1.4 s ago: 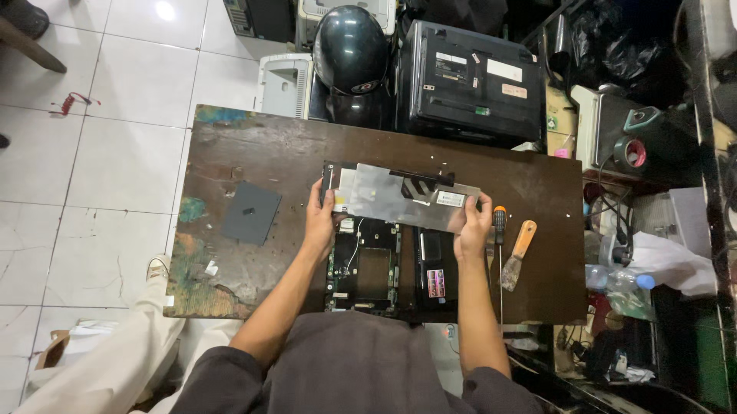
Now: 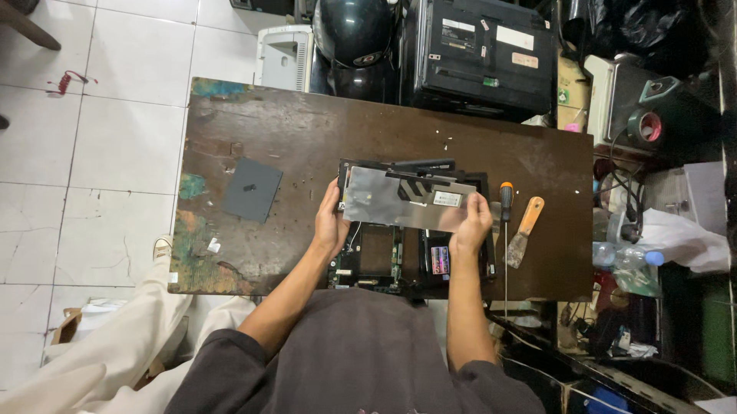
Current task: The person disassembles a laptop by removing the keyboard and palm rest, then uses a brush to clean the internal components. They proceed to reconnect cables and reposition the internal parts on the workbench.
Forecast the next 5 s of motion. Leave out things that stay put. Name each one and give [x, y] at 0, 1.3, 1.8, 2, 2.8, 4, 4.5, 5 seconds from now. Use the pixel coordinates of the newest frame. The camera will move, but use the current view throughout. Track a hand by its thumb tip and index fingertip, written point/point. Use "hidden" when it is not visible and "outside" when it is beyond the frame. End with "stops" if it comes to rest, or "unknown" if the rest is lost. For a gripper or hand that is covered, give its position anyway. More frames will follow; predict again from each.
black laptop keyboard with silver back: [408, 199] [395, 205] [392, 203] [389, 201] hidden [361, 214] [315, 211] [293, 240]
silver metal keyboard support plate: [359, 167] [406, 184] [411, 183] [406, 185] [379, 194] [389, 210] [442, 187] [373, 235]
left hand: [338, 193]/[346, 180] [345, 202]/[341, 210] [340, 197]/[337, 207] [338, 194]/[336, 204] [364, 188]/[375, 176] [352, 202]/[375, 198] [279, 201]/[339, 194] [266, 227]/[312, 223]
right hand: [474, 202]/[472, 198] [454, 207]/[459, 201] [455, 209]/[457, 197] [439, 221]/[459, 193] [415, 268]/[404, 267] [390, 268]/[397, 212] [474, 246]/[453, 201] [387, 268]/[388, 240]

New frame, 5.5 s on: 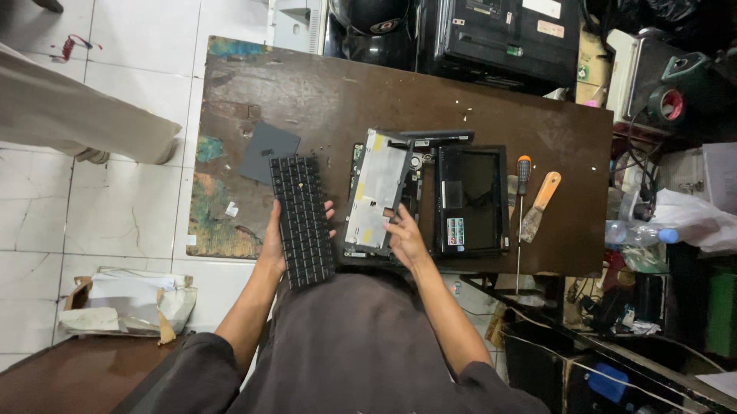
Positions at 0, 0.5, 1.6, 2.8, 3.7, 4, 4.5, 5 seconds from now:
black laptop keyboard with silver back: [302, 221] [310, 167] [354, 164] [366, 158] [363, 184] [363, 182] [386, 157] [452, 146]
silver metal keyboard support plate: [379, 192] [434, 140] [478, 175] [431, 191] stops
left hand: [276, 205]/[320, 207] [255, 156]/[345, 153] [318, 125]/[397, 140] [337, 122]/[403, 135] [342, 154]/[396, 166] [339, 150]/[398, 163] [357, 155]/[391, 140] [348, 157]/[348, 110]
right hand: [383, 229]/[389, 202] [439, 190]/[467, 158] [461, 207]/[464, 171] [416, 168]/[424, 150] [442, 117]/[444, 115] [489, 129]/[493, 129] [478, 204]/[429, 180] [535, 186]/[539, 158]

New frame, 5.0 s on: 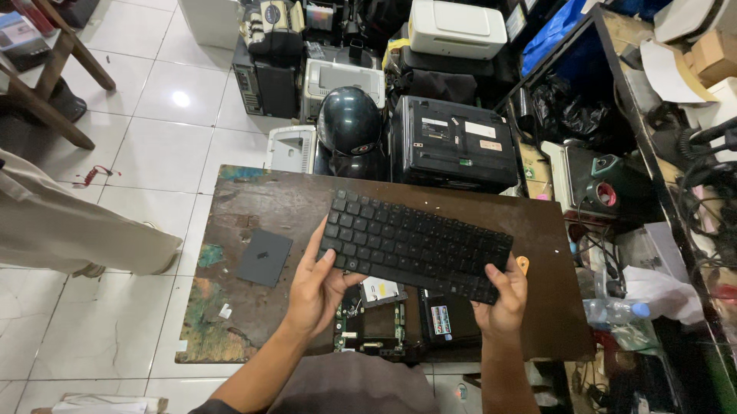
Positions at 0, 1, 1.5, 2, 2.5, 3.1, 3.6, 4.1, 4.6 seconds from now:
black laptop keyboard with silver back: [417, 245] [377, 262] [382, 263] [357, 278] [352, 292] [363, 271] [359, 268] [360, 285] [364, 285]
wooden-handled paintbrush: [488, 286] [488, 286] [488, 286] [488, 286] [488, 286] [501, 258] [436, 259] [422, 253] [418, 270]
left hand: [333, 259]/[333, 222] [340, 224]/[401, 206] [348, 227]/[415, 224] [332, 239]/[384, 243] [328, 256]/[371, 250] [339, 235]/[383, 229] [354, 237]/[374, 234] [364, 246]/[392, 257] [359, 244]/[383, 249]
right hand: [490, 273]/[489, 250] [388, 342]/[375, 351] [377, 349]/[374, 350] [451, 278]/[452, 271] [486, 291]/[493, 286] [503, 261]/[515, 256] [450, 275]/[431, 251] [408, 244]/[402, 245] [386, 292]/[382, 277]

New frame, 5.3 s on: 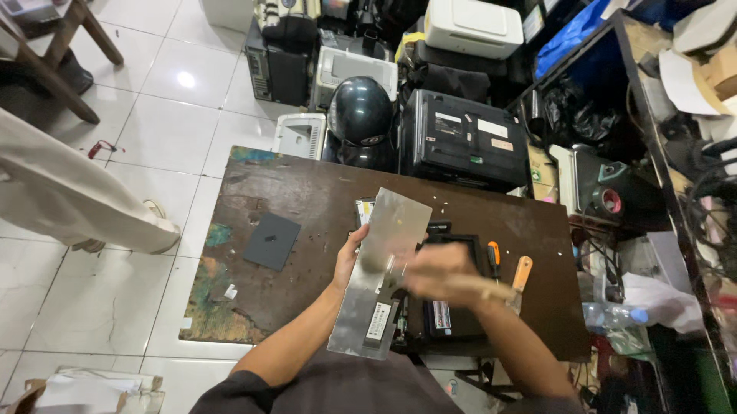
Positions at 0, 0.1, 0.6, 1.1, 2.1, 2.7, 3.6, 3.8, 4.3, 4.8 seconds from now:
black laptop keyboard with silver back: [380, 274] [379, 273] [373, 267] [380, 260] [373, 234] [381, 250] [396, 231] [402, 240] [392, 238] [394, 248]
wooden-handled paintbrush: [438, 276] [466, 223] [468, 228] [429, 276] [453, 285] [474, 240] [448, 253] [462, 252] [478, 242] [447, 261]
left hand: [359, 226]/[380, 228] [367, 234]/[395, 238] [359, 230]/[396, 231] [360, 215]/[408, 222] [349, 197]/[391, 193] [354, 209]/[377, 207] [386, 226]/[357, 185] [380, 227]/[379, 207] [369, 227]/[378, 222] [379, 238]/[386, 236]
right hand: [403, 289]/[406, 284] [434, 223]/[432, 208] [445, 223]/[445, 207] [394, 296]/[384, 283] [425, 297]/[414, 289] [439, 240]/[435, 226] [425, 252]/[417, 247] [435, 253]/[429, 248] [475, 248]/[462, 235] [430, 261]/[437, 255]

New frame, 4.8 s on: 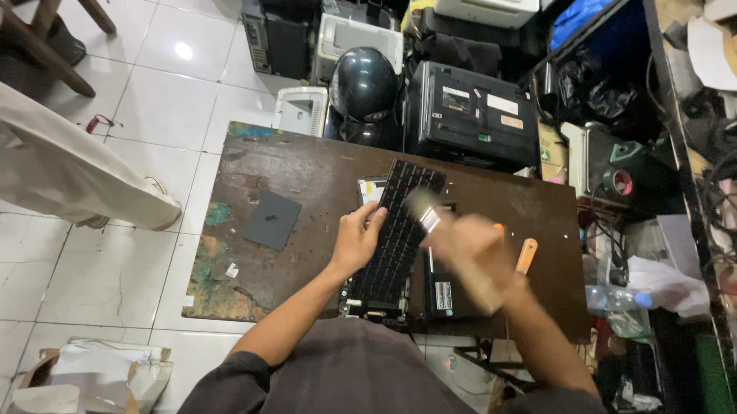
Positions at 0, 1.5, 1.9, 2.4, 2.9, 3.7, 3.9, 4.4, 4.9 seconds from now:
black laptop keyboard with silver back: [396, 231] [271, 267] [260, 269] [236, 241] [260, 242] stops
silver metal keyboard support plate: [372, 193] [372, 193] [372, 193] [372, 193] [372, 193] [372, 193] [372, 193] [405, 205] [394, 211]
black palm rest frame with touchpad: [451, 282] [451, 282] [451, 282] [451, 282] [451, 282] [451, 282] [451, 282] [467, 236] [474, 242]
wooden-handled paintbrush: [451, 247] [513, 252] [507, 263] [500, 266] [500, 259] [497, 242] stops
left hand: [381, 220]/[388, 218] [257, 254]/[259, 250] [242, 252]/[237, 248] [220, 220]/[219, 214] [248, 223]/[244, 211] [365, 271]/[359, 250] [379, 254]/[361, 225] [380, 229]/[360, 194] [366, 211]/[360, 197]
right hand: [433, 246]/[441, 240] [506, 272]/[508, 260] [510, 288]/[501, 261] [494, 275]/[509, 257] [499, 276]/[513, 256] [478, 262]/[489, 248] [460, 264]/[486, 250] [480, 258]/[492, 251] [501, 260]/[510, 253]

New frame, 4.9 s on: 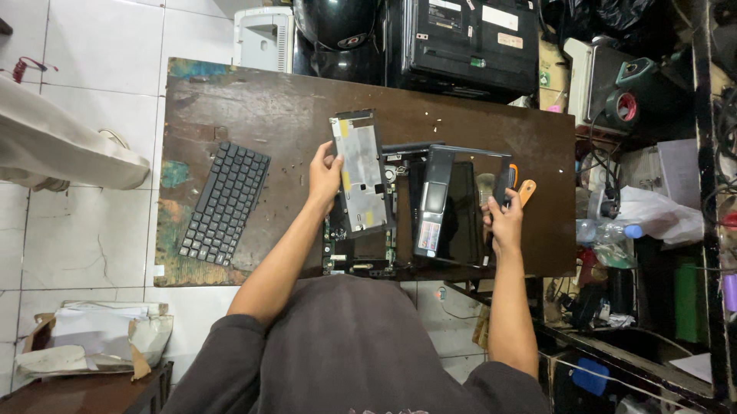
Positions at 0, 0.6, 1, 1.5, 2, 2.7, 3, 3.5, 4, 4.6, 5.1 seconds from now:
silver metal keyboard support plate: [362, 173] [307, 199] [271, 240] [275, 226] [283, 222] [278, 216] stops
black palm rest frame with touchpad: [463, 207] [451, 147] [466, 166] [469, 195] [483, 195] stops
left hand: [344, 158]/[336, 142] [294, 161]/[337, 149] [257, 207]/[289, 193] [238, 188]/[289, 195] [286, 200]/[276, 180] [393, 190]/[405, 166] [389, 185]/[398, 180] [388, 193]/[402, 175] [389, 193]/[399, 174] [389, 194]/[401, 174] [395, 204]/[397, 175]
right hand: [493, 203]/[502, 194] [459, 205]/[465, 187] [436, 217]/[440, 202] [445, 223]/[445, 212] [441, 202]/[439, 192] [411, 179]/[402, 170] [409, 181]/[401, 174] [405, 186]/[400, 176] [405, 169]/[402, 160] [401, 167]/[402, 158] [394, 191]/[397, 176]

